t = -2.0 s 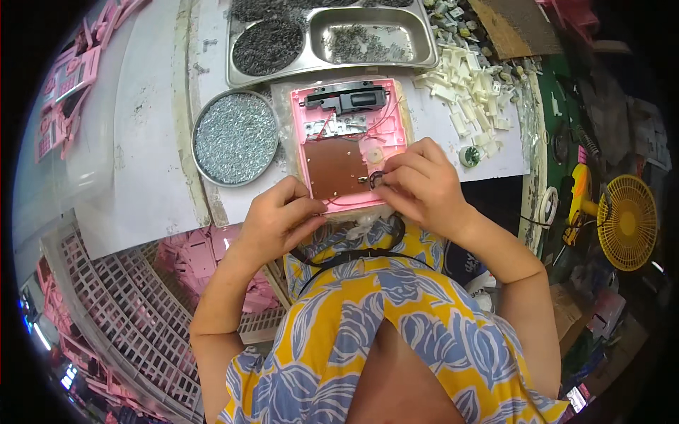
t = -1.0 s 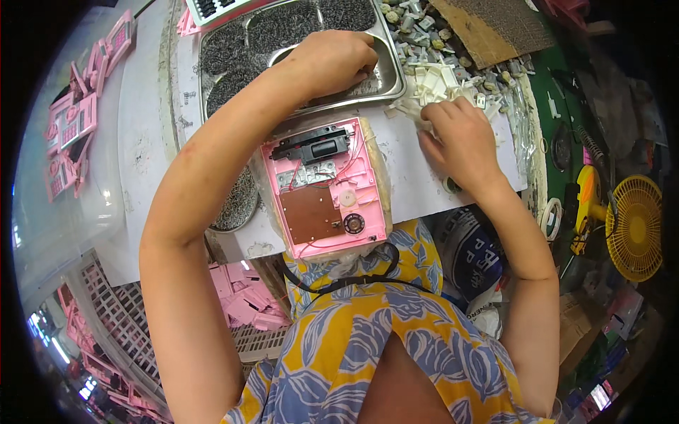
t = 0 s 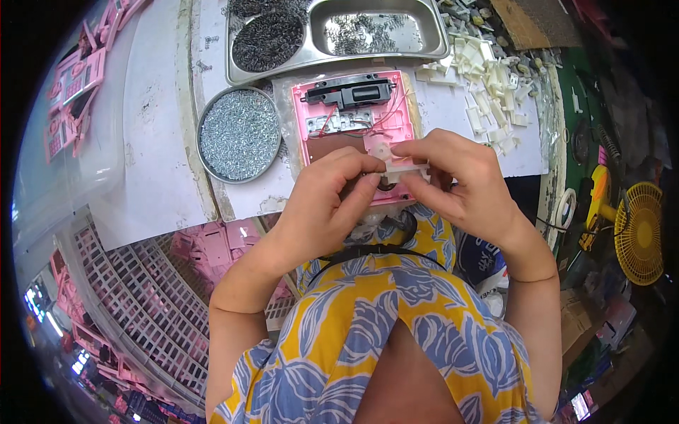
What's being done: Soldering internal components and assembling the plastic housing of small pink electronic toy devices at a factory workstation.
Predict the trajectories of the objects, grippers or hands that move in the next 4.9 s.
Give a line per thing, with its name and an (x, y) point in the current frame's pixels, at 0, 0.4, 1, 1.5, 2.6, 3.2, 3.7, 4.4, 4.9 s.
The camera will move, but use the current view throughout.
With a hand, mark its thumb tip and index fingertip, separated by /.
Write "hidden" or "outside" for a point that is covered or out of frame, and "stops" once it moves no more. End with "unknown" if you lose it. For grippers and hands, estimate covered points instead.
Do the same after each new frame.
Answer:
white plastic latch: (406, 170) (485, 151) (409, 151) (390, 153) (397, 153) stops
small metal coil spring: (434, 145) (463, 139) (381, 151) (372, 155) stops
small silver motor: hidden hidden hidden hidden (470, 65) (519, 102) (539, 134) (487, 154) (431, 177)
left hand: (373, 178)/(378, 169) (391, 167)/(387, 153) (355, 187)/(357, 179) (364, 181)/(359, 175) (396, 114)/(385, 89) (488, 79)/(479, 76) outside (420, 165)/(429, 155) (407, 195)/(399, 168)
right hand: (412, 183)/(405, 161) (472, 172)/(473, 136) (428, 164)/(421, 143) (409, 163)/(400, 145) (464, 73)/(462, 54) (516, 115)/(519, 88) (541, 149)/(537, 116) (491, 164)/(484, 139) (440, 200)/(426, 154)

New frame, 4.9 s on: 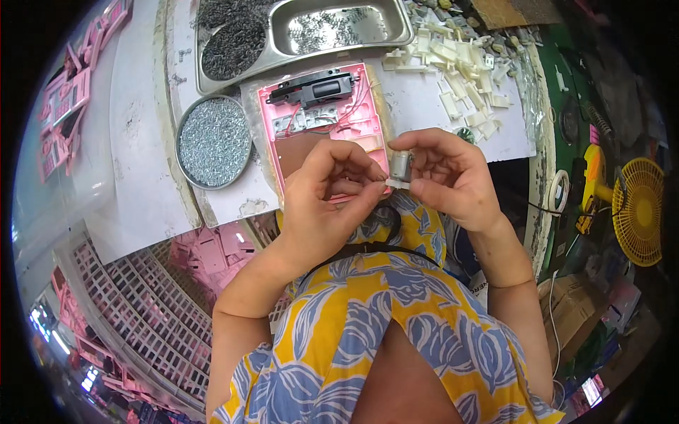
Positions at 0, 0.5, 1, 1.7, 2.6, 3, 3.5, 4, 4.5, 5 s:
small silver motor: (401, 165) (391, 176) (381, 186) (408, 146) (361, 114) stops
left hand: (378, 187)/(367, 160) (372, 186)/(358, 165) (362, 192)/(358, 182) (358, 121)/(347, 112) (303, 127)/(300, 121) (318, 106)/(309, 101) (330, 150)/(329, 135) (337, 133)/(353, 109) (327, 127)/(335, 129) (334, 124)/(334, 114)
right hand: (412, 189)/(393, 143) (403, 186)/(391, 162) (394, 197)/(390, 181) (416, 156)/(420, 139) (374, 119)/(373, 103) (348, 122)/(343, 106) (358, 132)/(359, 122) (370, 134)/(363, 125) (484, 118)/(488, 102) (612, 154)/(612, 160)

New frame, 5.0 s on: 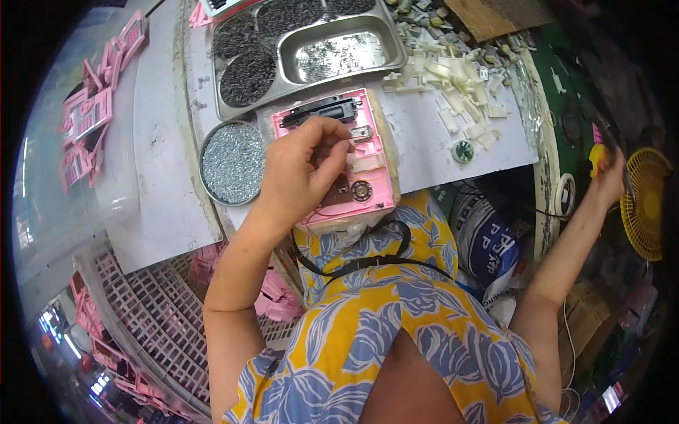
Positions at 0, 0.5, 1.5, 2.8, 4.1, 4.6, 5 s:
black soldering iron: (619, 170) (477, 127) (461, 175) (451, 175) (451, 173) (479, 155) (453, 130)
thin red wire: (277, 153) (277, 153) (277, 153) (277, 153) (277, 153) (291, 160) (315, 135)
left hand: (341, 145)/(341, 136) (348, 145)/(350, 138) (358, 144)/(353, 134) (357, 141)/(352, 136) (359, 139)/(351, 132) (293, 173)/(282, 156) (314, 142)/(305, 135)
right hand: (617, 148)/(617, 154) (444, 149)/(460, 99) (440, 177)/(451, 154) (431, 178)/(440, 155) (436, 177)/(445, 155) (471, 160)/(482, 137) (440, 142)/(451, 108)

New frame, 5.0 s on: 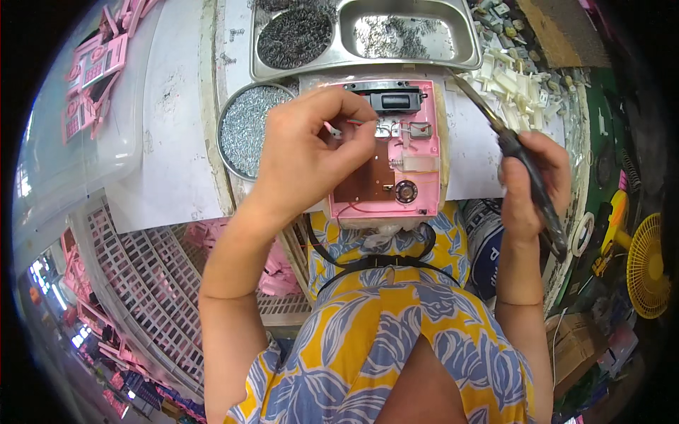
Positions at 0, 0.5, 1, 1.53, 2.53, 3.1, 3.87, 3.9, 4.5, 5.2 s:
black soldering iron: (517, 156) (416, 95) (419, 139) (484, 173) (475, 168) (473, 162) (466, 163) (465, 163) (473, 175) (520, 170)
thin red wire: (375, 122) (379, 119) (382, 110) (382, 115) (380, 116) stops
left hand: (366, 127)/(358, 117) (383, 129)/(381, 120) (374, 117)/(368, 115) (376, 125)/(365, 124) (373, 124)/(362, 124) (375, 123)/(363, 124) (374, 118)/(365, 120) (374, 117)/(365, 120) (374, 117)/(366, 120) (369, 119)/(362, 120)
right hand: (501, 163)/(521, 133) (392, 117)/(387, 61) (404, 148)/(405, 112) (469, 173)/(476, 149) (456, 166)/(457, 147) (456, 163)/(455, 143) (446, 161)/(447, 142) (446, 162)/(447, 142) (452, 172)/(455, 152) (510, 171)/(517, 145)

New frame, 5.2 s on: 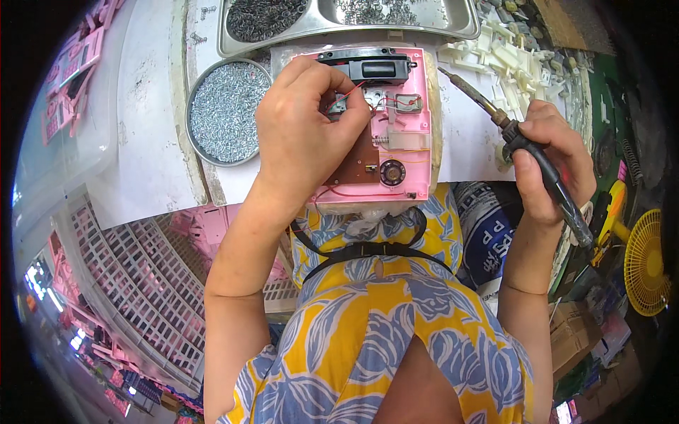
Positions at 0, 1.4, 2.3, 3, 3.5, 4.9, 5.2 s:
black soldering iron: (527, 152) (408, 64) (511, 124) (469, 134) (471, 130) (472, 136) (471, 136)
right hand: (515, 153)/(525, 124) (383, 79)/(343, 30) (503, 137)/(502, 92) (450, 138)/(448, 108) (451, 134)/(450, 106) (453, 139)/(450, 111) (449, 136)/(446, 108)

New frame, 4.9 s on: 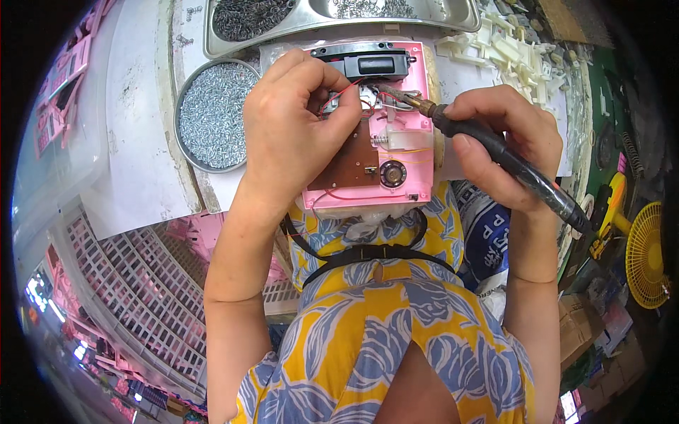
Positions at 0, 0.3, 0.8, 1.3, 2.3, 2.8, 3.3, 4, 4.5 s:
black soldering iron: (475, 135) (474, 134) (474, 132) (479, 127) (511, 151) (509, 151) (507, 149) (552, 166) (541, 201)
thin red wire: (350, 87) (349, 87) (349, 86) (349, 86) (345, 86) (340, 87) (337, 88) (327, 91) (327, 91)
left hand: (346, 88)/(337, 90) (347, 89)/(339, 90) (349, 88)/(338, 89) (350, 86)/(339, 89) (343, 90)/(332, 91) (341, 92)/(331, 91) (339, 92)/(331, 92) (398, 156)/(413, 142) (389, 160)/(394, 148)
right hand: (455, 138)/(451, 108) (450, 135)/(447, 105) (451, 141)/(447, 105) (447, 131)/(448, 98) (498, 160)/(501, 121) (497, 163)/(496, 127) (493, 164)/(493, 124) (550, 179)/(557, 143) (533, 211)/(538, 185)

